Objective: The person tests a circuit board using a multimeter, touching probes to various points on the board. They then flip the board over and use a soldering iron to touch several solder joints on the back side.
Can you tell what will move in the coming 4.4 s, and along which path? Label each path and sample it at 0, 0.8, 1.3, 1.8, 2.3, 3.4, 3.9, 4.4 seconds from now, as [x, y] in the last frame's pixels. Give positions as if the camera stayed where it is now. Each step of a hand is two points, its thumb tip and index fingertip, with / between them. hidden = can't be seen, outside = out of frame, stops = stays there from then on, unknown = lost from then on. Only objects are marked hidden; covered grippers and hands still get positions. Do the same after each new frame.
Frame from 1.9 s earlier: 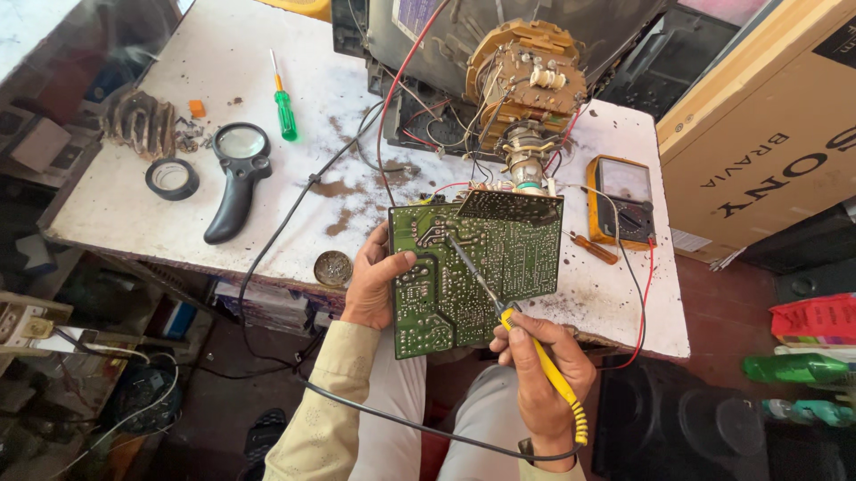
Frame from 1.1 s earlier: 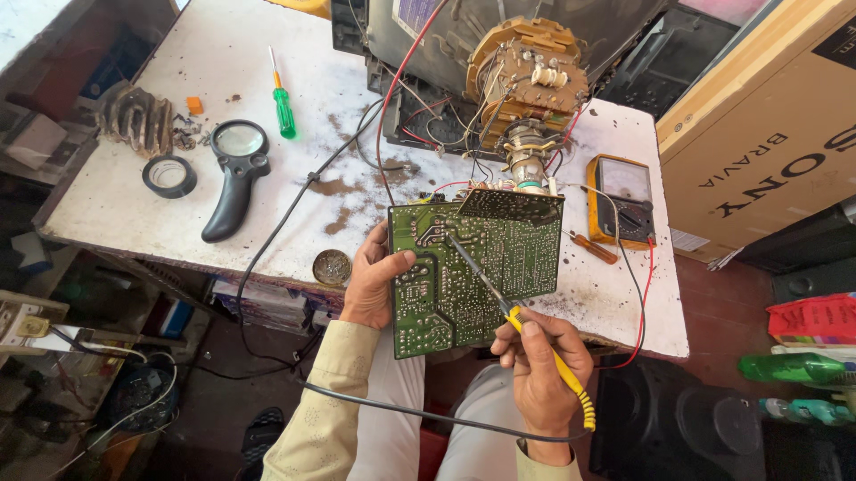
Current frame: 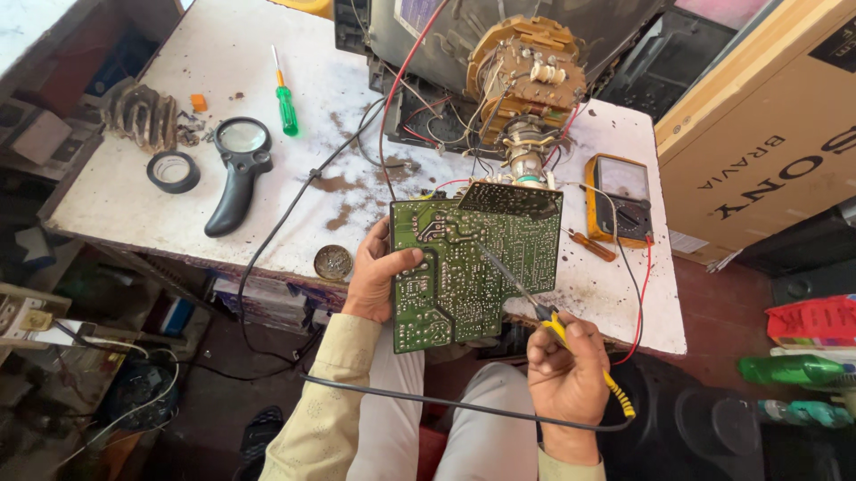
yellow-handled soldering iron: [556, 325] [635, 388] [598, 358] [518, 317] [515, 316] [515, 318] [542, 327] [667, 391]
green circuit board: [468, 269] [450, 265] [470, 267] [469, 268] [469, 267] [469, 269] [468, 269] [448, 267]
right hand: [577, 330]/[565, 322] [659, 385]/[651, 370] [616, 368]/[610, 351] [522, 327]/[519, 309] [519, 326]/[517, 307] [525, 326]/[519, 312] [556, 336]/[547, 326] [679, 394]/[671, 387]

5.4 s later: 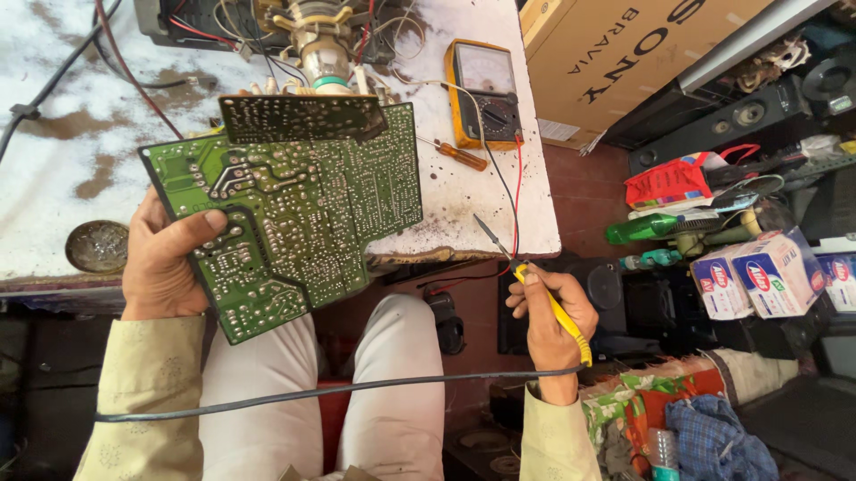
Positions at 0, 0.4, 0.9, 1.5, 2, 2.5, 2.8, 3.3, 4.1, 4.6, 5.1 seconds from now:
yellow-handled soldering iron: [527, 278] [508, 280] [393, 244] [387, 243] [387, 243] [395, 222] [420, 231] [547, 274] [528, 271] [528, 267] [533, 262]
green circuit board: [282, 215] [312, 207] [312, 209] [313, 209] [313, 211] [314, 208] [311, 209] [282, 218] [285, 218] [286, 217] [301, 218]
left hand: [220, 219]/[214, 169] [235, 211]/[217, 150] [231, 207]/[219, 150] [233, 206]/[219, 150] [234, 207]/[219, 151] [232, 206]/[220, 151] [232, 207]/[220, 150] [219, 219]/[215, 167] [221, 218]/[218, 171] [222, 220]/[218, 170] [224, 219]/[213, 164]
right hand: [533, 276]/[528, 274] [531, 280]/[516, 281] [414, 238]/[402, 236] [407, 237]/[395, 236] [405, 238]/[394, 235] [412, 213]/[401, 213] [441, 223]/[431, 224] [560, 271]/[552, 268] [534, 266]/[528, 264] [535, 262]/[529, 260] [544, 265]/[541, 266]

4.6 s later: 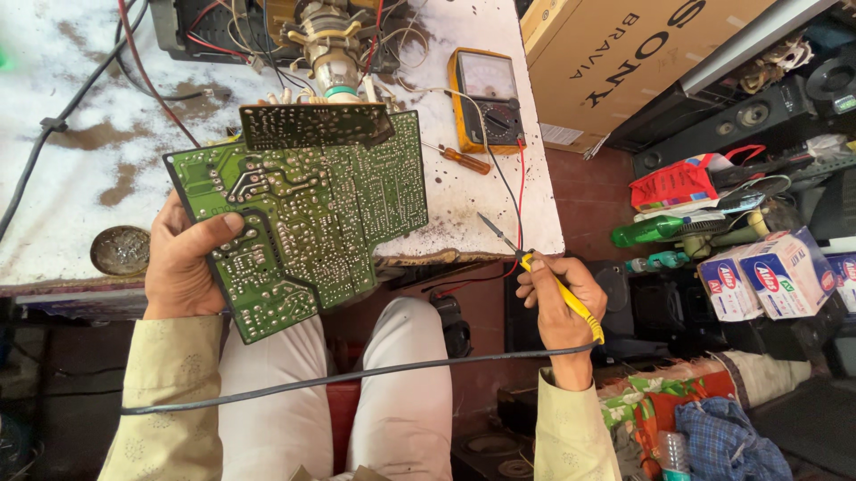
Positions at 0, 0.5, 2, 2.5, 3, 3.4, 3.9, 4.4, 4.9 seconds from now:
yellow-handled soldering iron: [532, 266] [537, 261] [381, 220] [379, 218] [382, 217] [521, 248] [533, 259] stops
green circuit board: [297, 219] [311, 221] [318, 210] [318, 209] [319, 209] [309, 222] [296, 219] stops
left hand: [237, 222]/[233, 175] [239, 222]/[228, 169] [247, 207]/[235, 153] [248, 207]/[236, 156] [248, 207]/[236, 152] [239, 217]/[225, 165] [235, 221]/[228, 170] stops
right hand: [538, 261]/[533, 260] [548, 265]/[545, 266] [399, 211]/[387, 209] [396, 211]/[386, 212] [400, 208]/[388, 208] [547, 252]/[537, 251] [538, 257]/[533, 254] stops

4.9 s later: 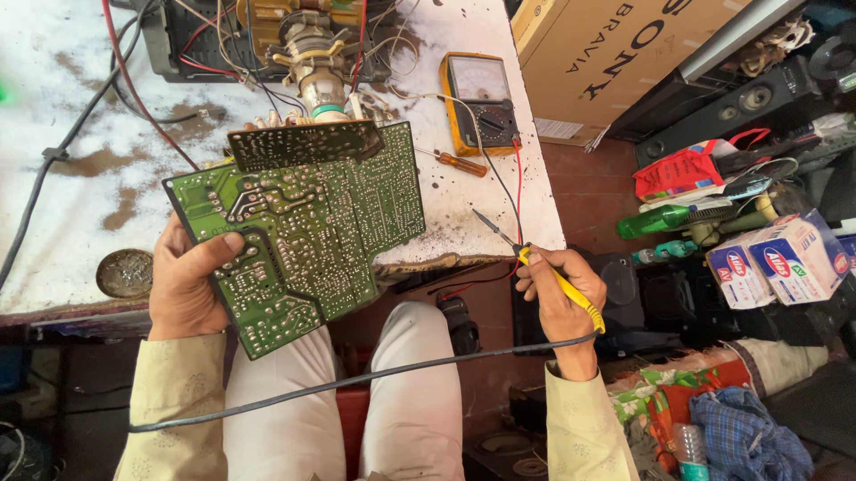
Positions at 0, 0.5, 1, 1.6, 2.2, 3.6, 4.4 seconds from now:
yellow-handled soldering iron: [530, 258] [528, 259] [524, 260] [527, 262] [493, 271] [400, 241] [400, 243]
green circuit board: [298, 234] [298, 233] [298, 234] [297, 235] [322, 228] stops
left hand: [237, 240]/[231, 193] [237, 239]/[231, 192] [236, 240]/[232, 192] [237, 239]/[231, 191] [246, 232]/[233, 176] stops
right hand: [534, 255]/[530, 254] [534, 257]/[529, 254] [530, 256]/[525, 255] [533, 259]/[528, 258] [512, 263]/[503, 268] [418, 233]/[407, 233] [418, 236]/[408, 237]

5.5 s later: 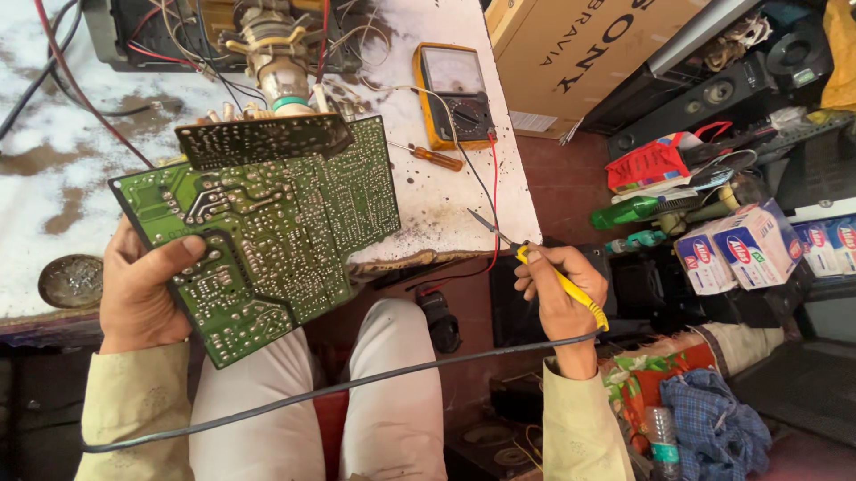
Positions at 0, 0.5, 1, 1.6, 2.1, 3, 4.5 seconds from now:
yellow-handled soldering iron: [528, 255] [521, 255] [511, 247] [506, 243] [501, 238] [514, 242] [463, 251]
green circuit board: [263, 235] [264, 236] [265, 235] [265, 236] [265, 236] [264, 236] [291, 226]
left hand: [198, 243]/[187, 193] [200, 244]/[190, 197] [201, 244]/[191, 195] [200, 243]/[193, 194] [200, 242]/[191, 193] [200, 241]/[191, 193] [211, 231]/[195, 174]
right hand: [535, 253]/[529, 250] [527, 252]/[520, 250] [515, 243]/[509, 242] [510, 239]/[503, 239] [507, 233]/[500, 233] [520, 236]/[514, 237] [484, 248]/[473, 250]

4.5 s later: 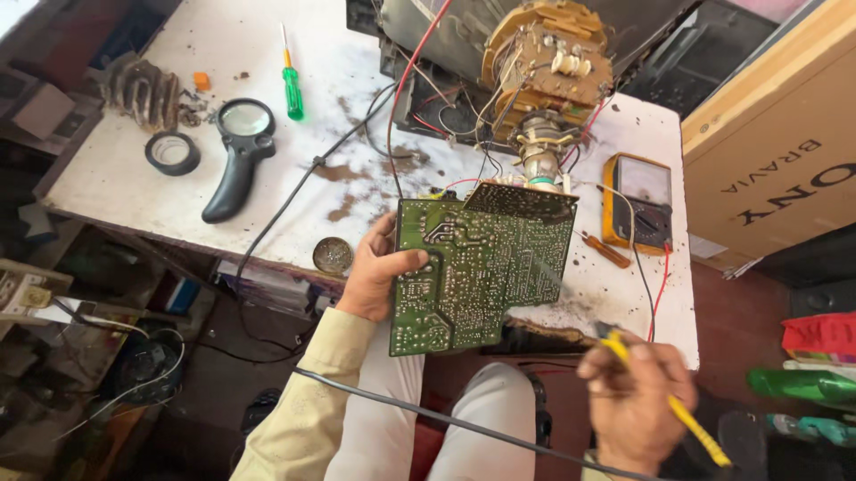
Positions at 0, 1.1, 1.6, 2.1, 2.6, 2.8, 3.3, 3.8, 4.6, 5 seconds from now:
yellow-handled soldering iron: [618, 347] [532, 314] [531, 315] [530, 316] [531, 314] [553, 319] [727, 403] [686, 378] stops
green circuit board: [475, 271] [477, 273] [477, 272] [475, 273] [475, 273] [475, 274] [450, 271] stops
right hand: [642, 352]/[629, 350] [552, 311]/[538, 310] [551, 312]/[539, 310] [550, 313]/[538, 311] [552, 313]/[540, 310] [575, 320]/[562, 317] [749, 408]/[736, 407] [694, 375]/[684, 375] stops

